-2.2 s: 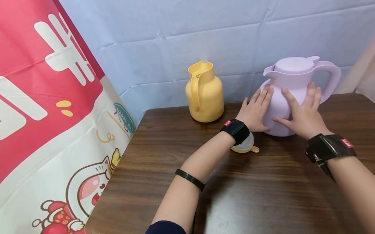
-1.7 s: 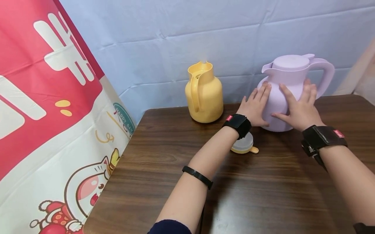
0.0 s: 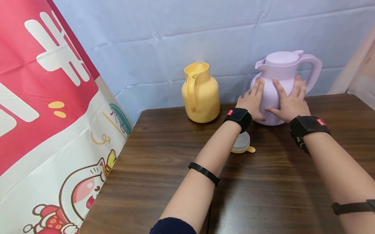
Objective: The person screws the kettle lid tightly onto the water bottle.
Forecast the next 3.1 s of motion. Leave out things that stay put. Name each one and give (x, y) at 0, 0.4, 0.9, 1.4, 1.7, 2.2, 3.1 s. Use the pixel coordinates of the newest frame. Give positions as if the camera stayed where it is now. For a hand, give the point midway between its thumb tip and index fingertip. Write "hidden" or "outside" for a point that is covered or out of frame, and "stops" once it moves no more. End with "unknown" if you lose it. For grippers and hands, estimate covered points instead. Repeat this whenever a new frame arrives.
yellow thermos jug: (201, 94) (201, 94) (201, 94) (201, 94) (202, 94) (203, 96) (202, 104)
left hand: (269, 100) (270, 99) (219, 72) (192, 86) (194, 89) (190, 91) (188, 98)

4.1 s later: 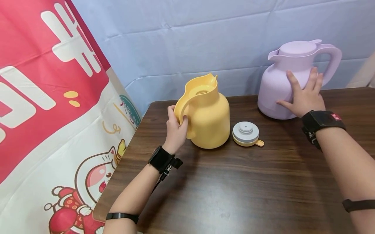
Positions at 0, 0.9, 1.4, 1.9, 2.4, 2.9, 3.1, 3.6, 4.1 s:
yellow thermos jug: (206, 114) (209, 128) (212, 133) (215, 135) (217, 137) (217, 139) (217, 138) (219, 140) (220, 141)
left hand: (188, 111) (191, 130) (194, 136) (201, 141) (225, 153) (248, 160) (253, 168) (224, 155) (205, 123)
right hand: (288, 87) (288, 86) (286, 95) (244, 139) (228, 144) (230, 135) (233, 133) (242, 133) (247, 137)

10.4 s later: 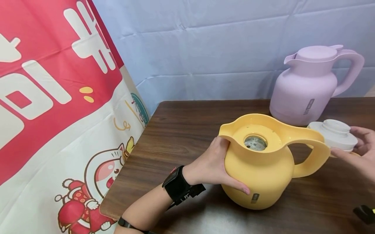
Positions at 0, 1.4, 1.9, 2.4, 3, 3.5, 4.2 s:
yellow and white lid: (332, 138) hidden hidden (267, 121) (258, 133) (255, 132) (258, 133)

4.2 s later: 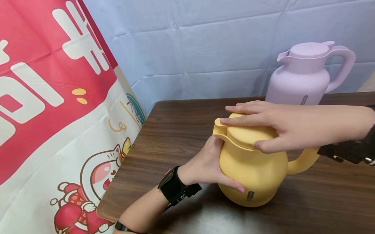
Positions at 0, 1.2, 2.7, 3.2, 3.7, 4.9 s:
right hand: (242, 134) (268, 133) unknown

